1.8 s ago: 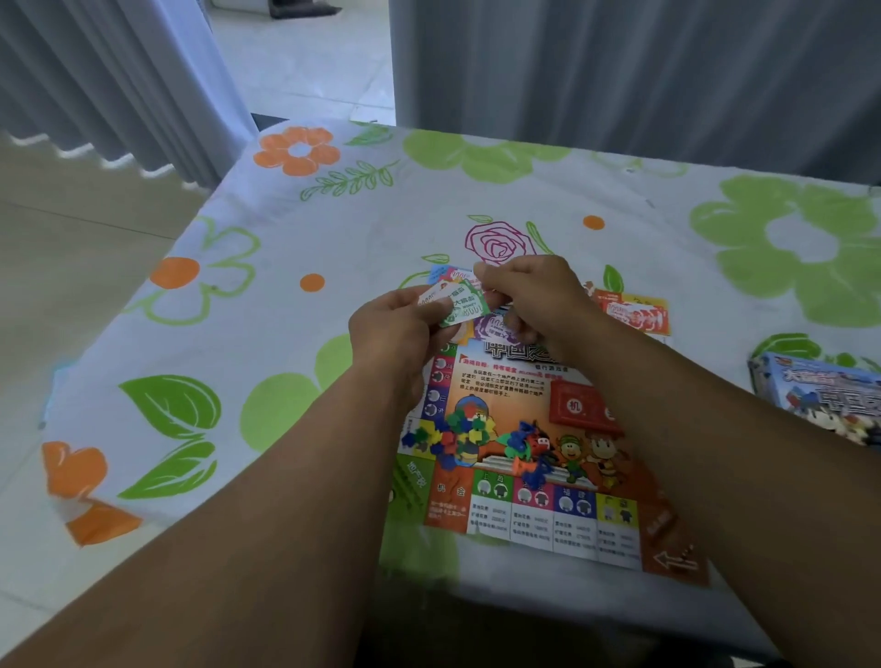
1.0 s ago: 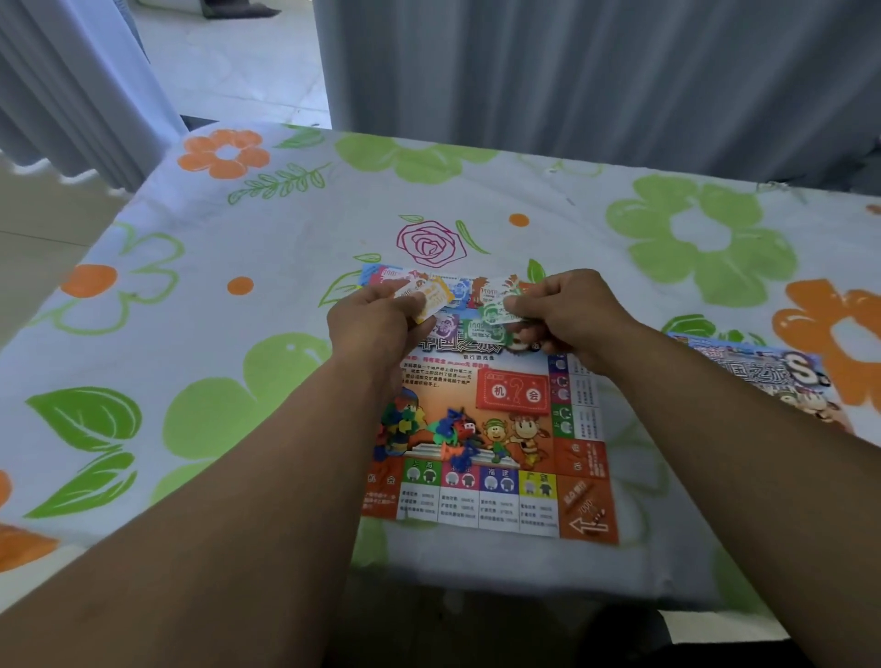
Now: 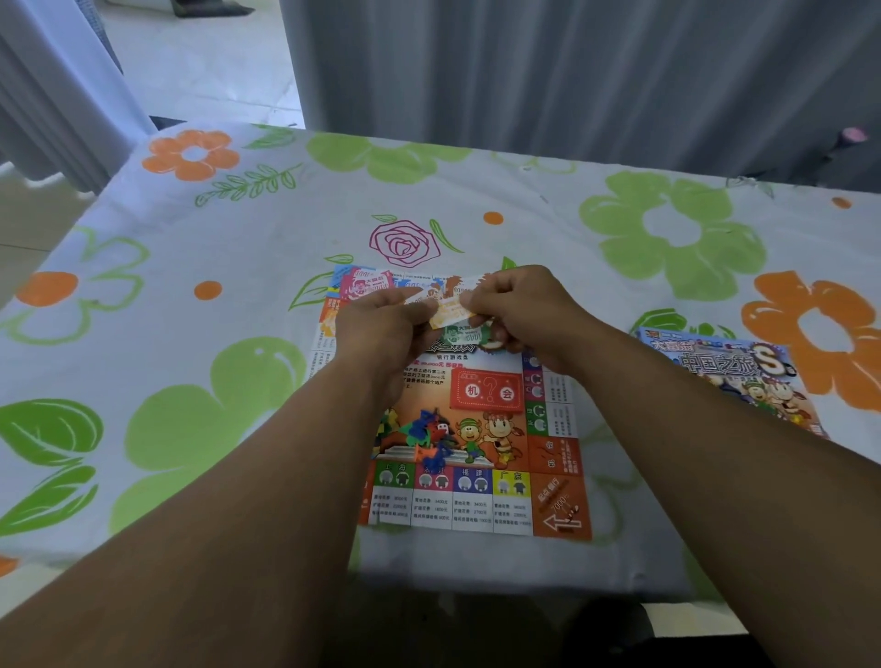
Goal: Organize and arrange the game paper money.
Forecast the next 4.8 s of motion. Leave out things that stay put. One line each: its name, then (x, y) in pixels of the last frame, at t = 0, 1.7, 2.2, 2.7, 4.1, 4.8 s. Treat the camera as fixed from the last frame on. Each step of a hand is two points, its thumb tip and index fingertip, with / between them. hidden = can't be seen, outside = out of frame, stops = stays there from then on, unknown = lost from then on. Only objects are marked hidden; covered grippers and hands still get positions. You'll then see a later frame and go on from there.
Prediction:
yellow play money bill: (452, 309) (343, 327) hidden hidden hidden hidden
yellow play money bill: hidden (364, 304) (348, 321) stops
brown play money bill: hidden (302, 306) (320, 304) (338, 302) hidden hidden
left hand: (436, 309)/(424, 298) (278, 327)/(297, 313) unknown
right hand: (464, 298)/(472, 312) (383, 296)/(392, 306) (361, 313)/(372, 322) (361, 283)/(370, 309) (393, 295)/(396, 252) (375, 294)/(372, 257)

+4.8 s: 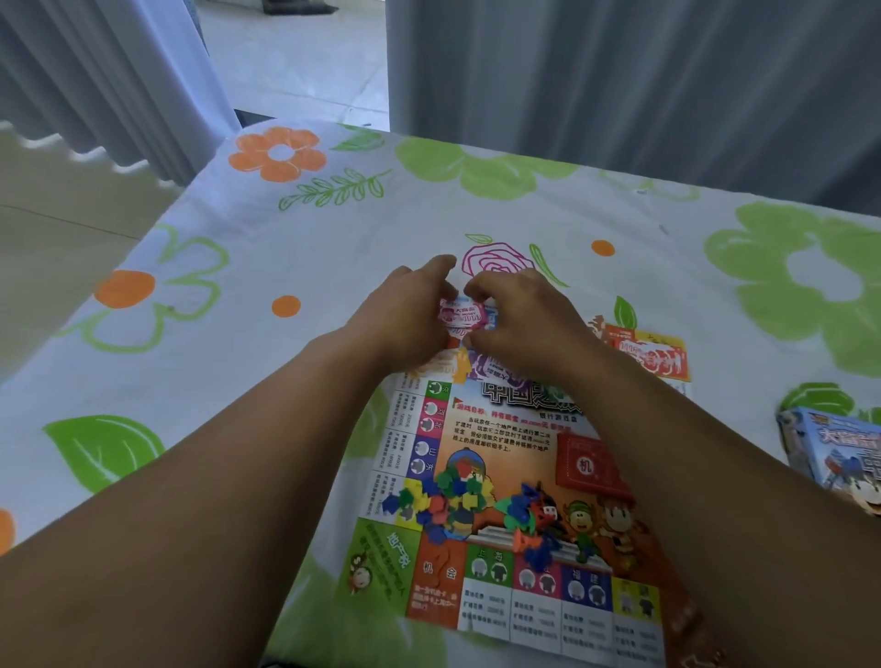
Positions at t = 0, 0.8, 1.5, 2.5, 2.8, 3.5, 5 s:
left hand: (451, 332)/(454, 253) (452, 320)/(458, 281) (451, 325)/(454, 275) (442, 318)/(454, 277) (445, 319)/(454, 279) (442, 320)/(449, 273) (503, 321)/(523, 284)
right hand: (468, 329)/(467, 285) (465, 327)/(460, 283) (483, 321)/(469, 283) (491, 309)/(478, 282) (479, 307)/(471, 286) (463, 314)/(461, 292) (540, 343)/(526, 300)

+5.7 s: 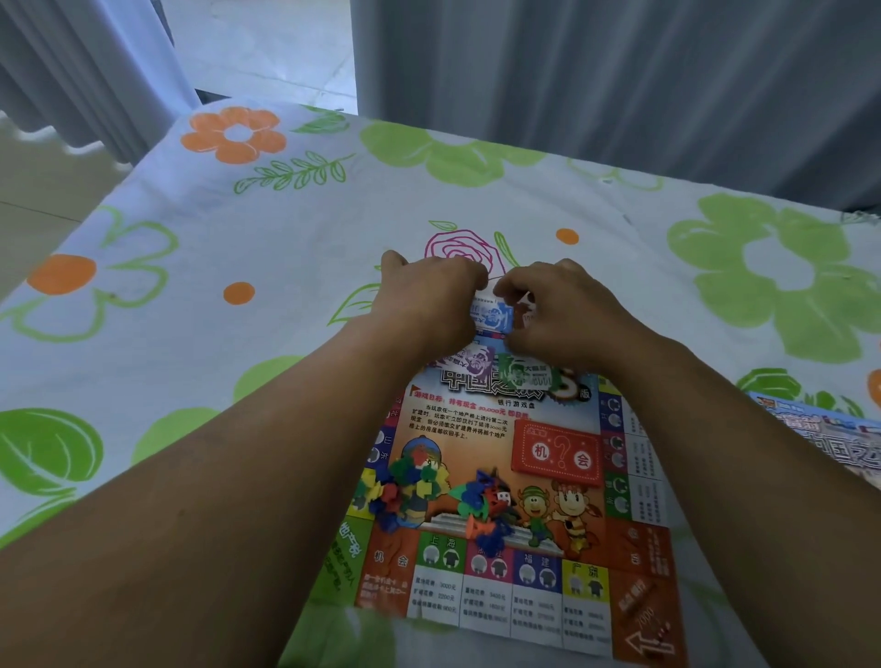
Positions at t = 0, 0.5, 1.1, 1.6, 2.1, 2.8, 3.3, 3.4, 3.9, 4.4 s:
left hand: (465, 311)/(485, 275) (462, 306)/(472, 296) (463, 302)/(476, 286) stops
right hand: (509, 331)/(495, 287) (516, 326)/(500, 285) (512, 320)/(500, 281) (518, 318)/(500, 288) (500, 323)/(496, 283) (492, 324)/(486, 279) (493, 322)/(483, 286) (493, 325)/(481, 285) stops

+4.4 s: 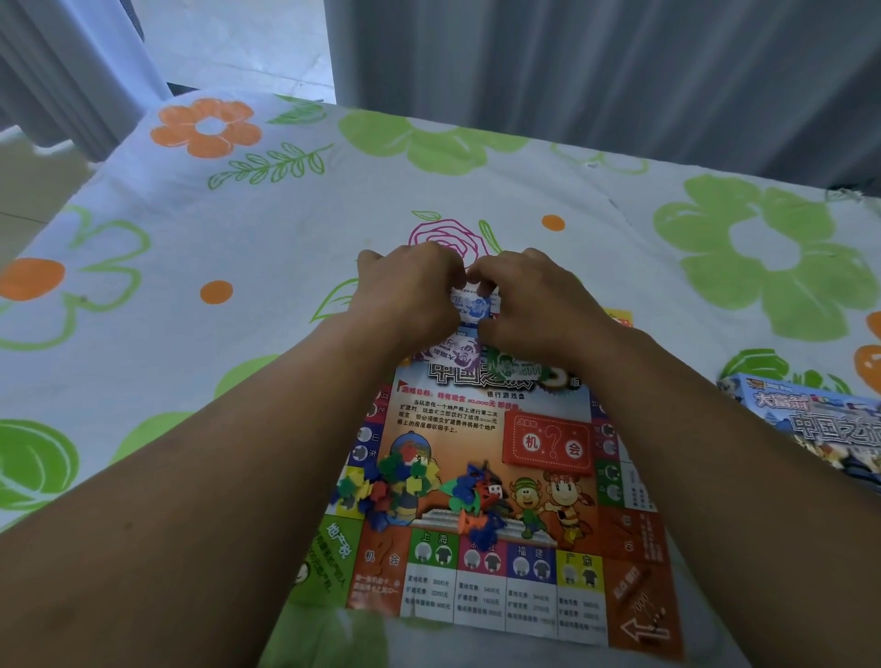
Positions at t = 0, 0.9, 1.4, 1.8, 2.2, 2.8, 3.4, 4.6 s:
left hand: (444, 304)/(464, 275) (529, 332)/(539, 267) (518, 317)/(531, 273) (519, 318)/(531, 270) (518, 335)/(521, 265) (518, 313)/(533, 269) (512, 311)/(529, 272) (509, 309)/(529, 277)
right hand: (477, 322)/(466, 273) (561, 330)/(550, 270) (553, 323)/(542, 281) (550, 321)/(543, 291) (553, 323)/(546, 298) (550, 326)/(539, 286) (550, 322)/(537, 291) (545, 324)/(534, 293)

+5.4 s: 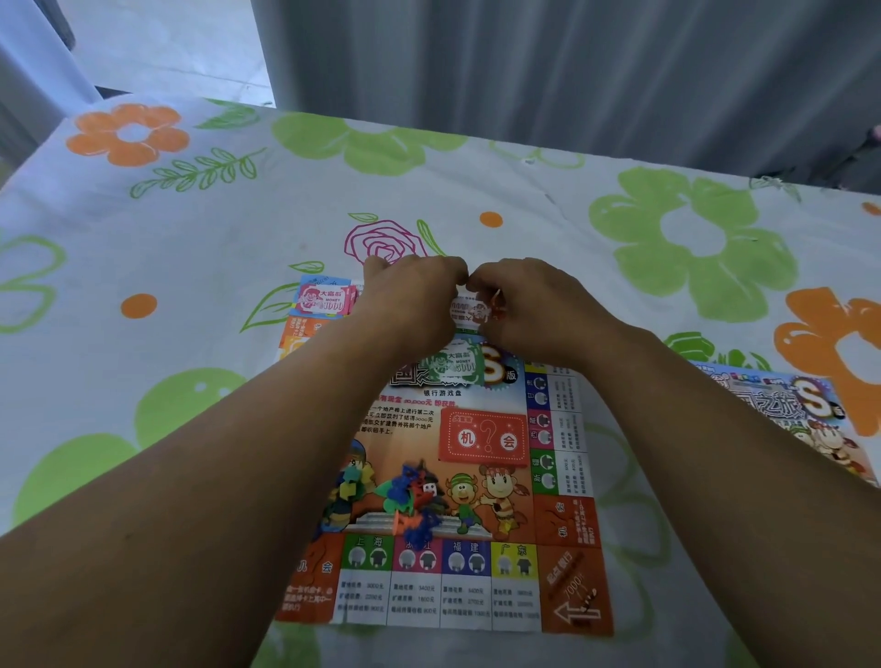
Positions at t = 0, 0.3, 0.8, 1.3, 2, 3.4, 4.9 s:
left hand: (446, 309)/(464, 274) (447, 310)/(465, 272) (508, 320)/(514, 273) (513, 323)/(525, 277) (516, 321)/(531, 272) (525, 316)/(535, 278) (319, 309)/(348, 252)
right hand: (480, 321)/(469, 288) (482, 320)/(468, 279) (543, 335)/(527, 290) (548, 333)/(538, 291) (550, 325)/(538, 291) (553, 323)/(540, 298) (442, 331)/(432, 307)

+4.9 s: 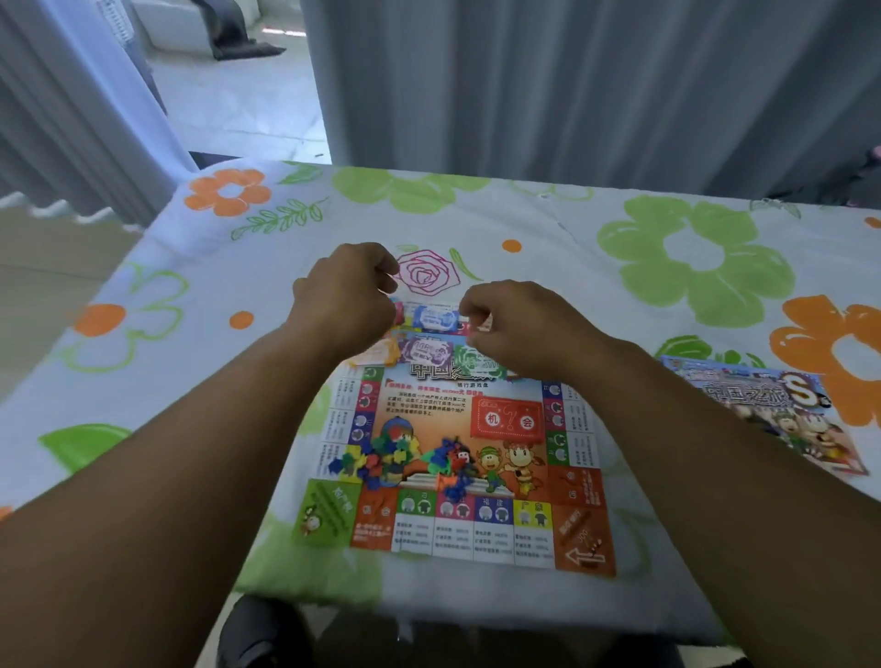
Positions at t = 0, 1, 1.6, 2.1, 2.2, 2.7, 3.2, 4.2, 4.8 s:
left hand: (376, 316)/(397, 274) (362, 351)/(368, 321) (359, 344)/(368, 321) (359, 349)/(365, 321) (360, 349)/(366, 321) (358, 349)/(364, 321) (358, 349)/(363, 322) (401, 346)/(408, 311) (403, 349)/(414, 324)
right hand: (469, 332)/(461, 314) (387, 352)/(374, 323) (381, 356)/(371, 328) (397, 341)/(389, 323) (397, 327)/(390, 318) (392, 310)/(384, 310) (386, 317)/(379, 311) (433, 360)/(436, 331) (436, 351)/(431, 336)

